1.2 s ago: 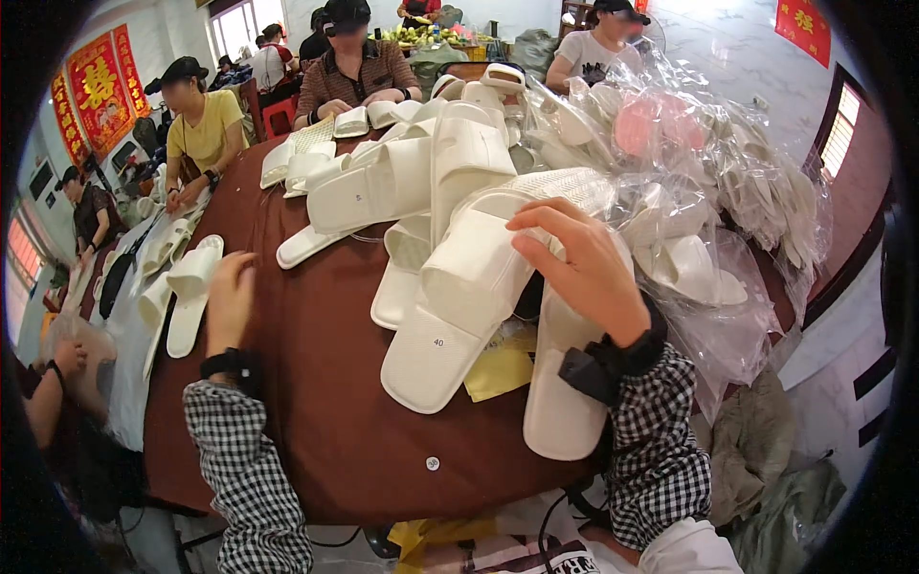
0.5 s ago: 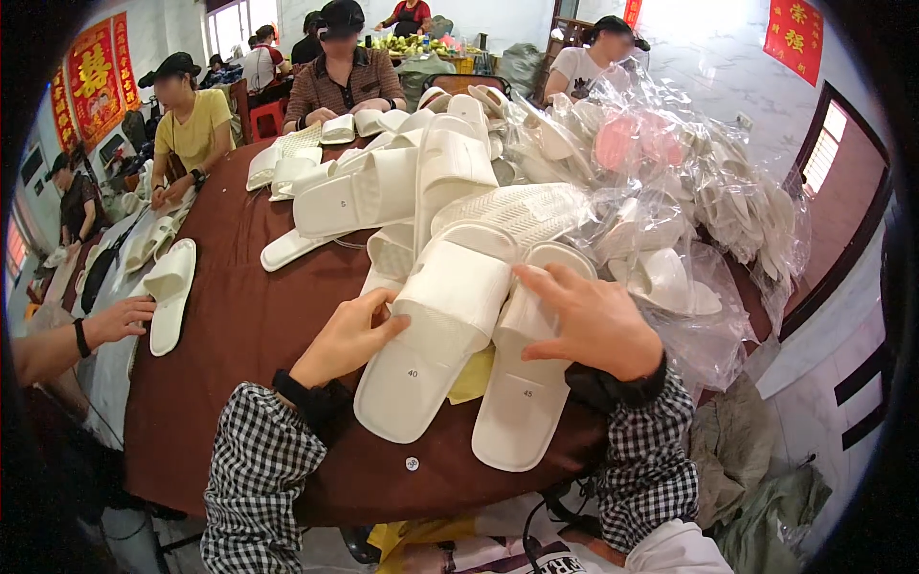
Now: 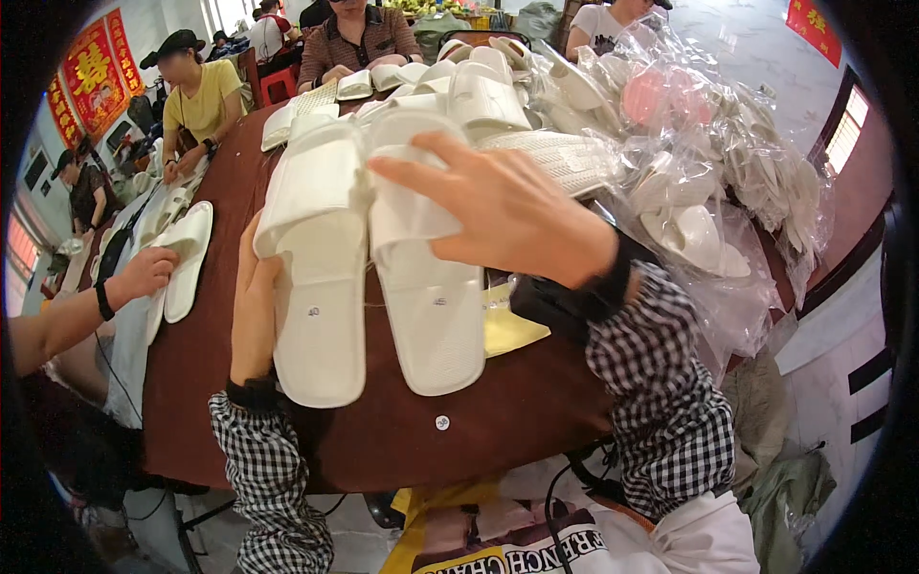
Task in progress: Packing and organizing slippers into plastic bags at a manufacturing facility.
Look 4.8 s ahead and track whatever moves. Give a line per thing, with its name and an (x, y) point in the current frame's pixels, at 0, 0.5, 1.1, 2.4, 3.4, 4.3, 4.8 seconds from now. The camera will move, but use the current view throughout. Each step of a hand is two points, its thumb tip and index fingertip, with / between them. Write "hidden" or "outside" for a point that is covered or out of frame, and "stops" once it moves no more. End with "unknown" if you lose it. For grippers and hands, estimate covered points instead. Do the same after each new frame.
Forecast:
white slide slipper: (319, 265) (329, 308) (319, 309) (331, 307) (331, 307) (366, 334) (369, 336)
white slide slipper: (425, 255) (406, 299) (397, 302) (397, 302) (431, 293) (436, 285) (436, 285)
yellow sticker sheet: (510, 321) (510, 321) (500, 321) (472, 343) (291, 216) (312, 226) (313, 225)
small round size sticker: (439, 301) (414, 320) (403, 324) (403, 324) (403, 324) (463, 313) (436, 329)
left hand: (272, 253)/(276, 212) (295, 284)/(282, 293) (274, 251)/(274, 240) (384, 320)/(391, 262) (293, 251)/(282, 214) (338, 286)/(307, 219) (338, 285)/(308, 221)
right hand: (448, 232)/(389, 157) (431, 274)/(414, 217) (505, 278)/(499, 275) (460, 323)/(446, 306) (460, 264)/(427, 223) (471, 304)/(472, 296) (471, 306)/(477, 297)

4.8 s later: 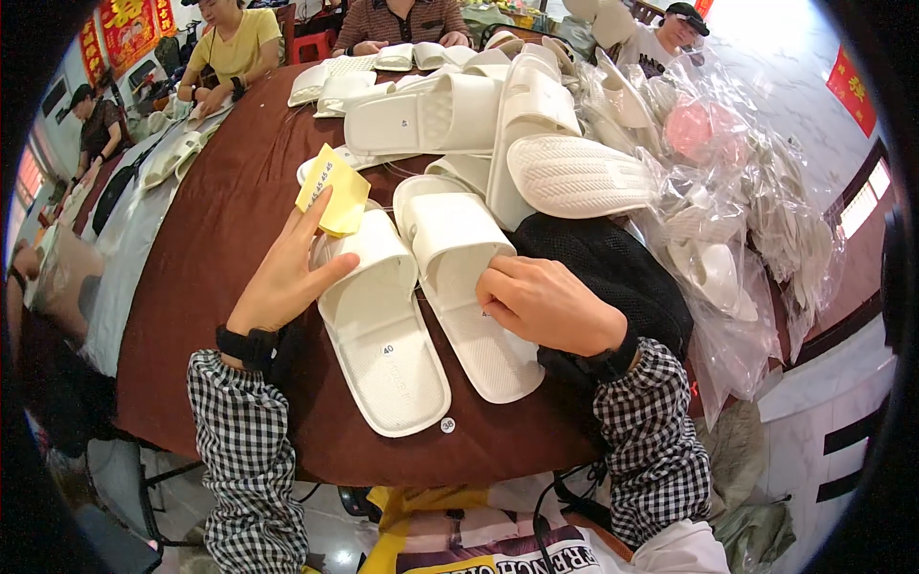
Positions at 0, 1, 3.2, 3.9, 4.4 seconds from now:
yellow sticker sheet: (333, 191) (333, 191) hidden (329, 193) (330, 162)
small round size sticker: (453, 324) (385, 352) hidden (381, 345) (381, 345)
right hand: (490, 304)/(497, 296) (400, 339)/(405, 327) (403, 341)/(406, 323) (441, 328)/(444, 307) (491, 263)/(491, 223)

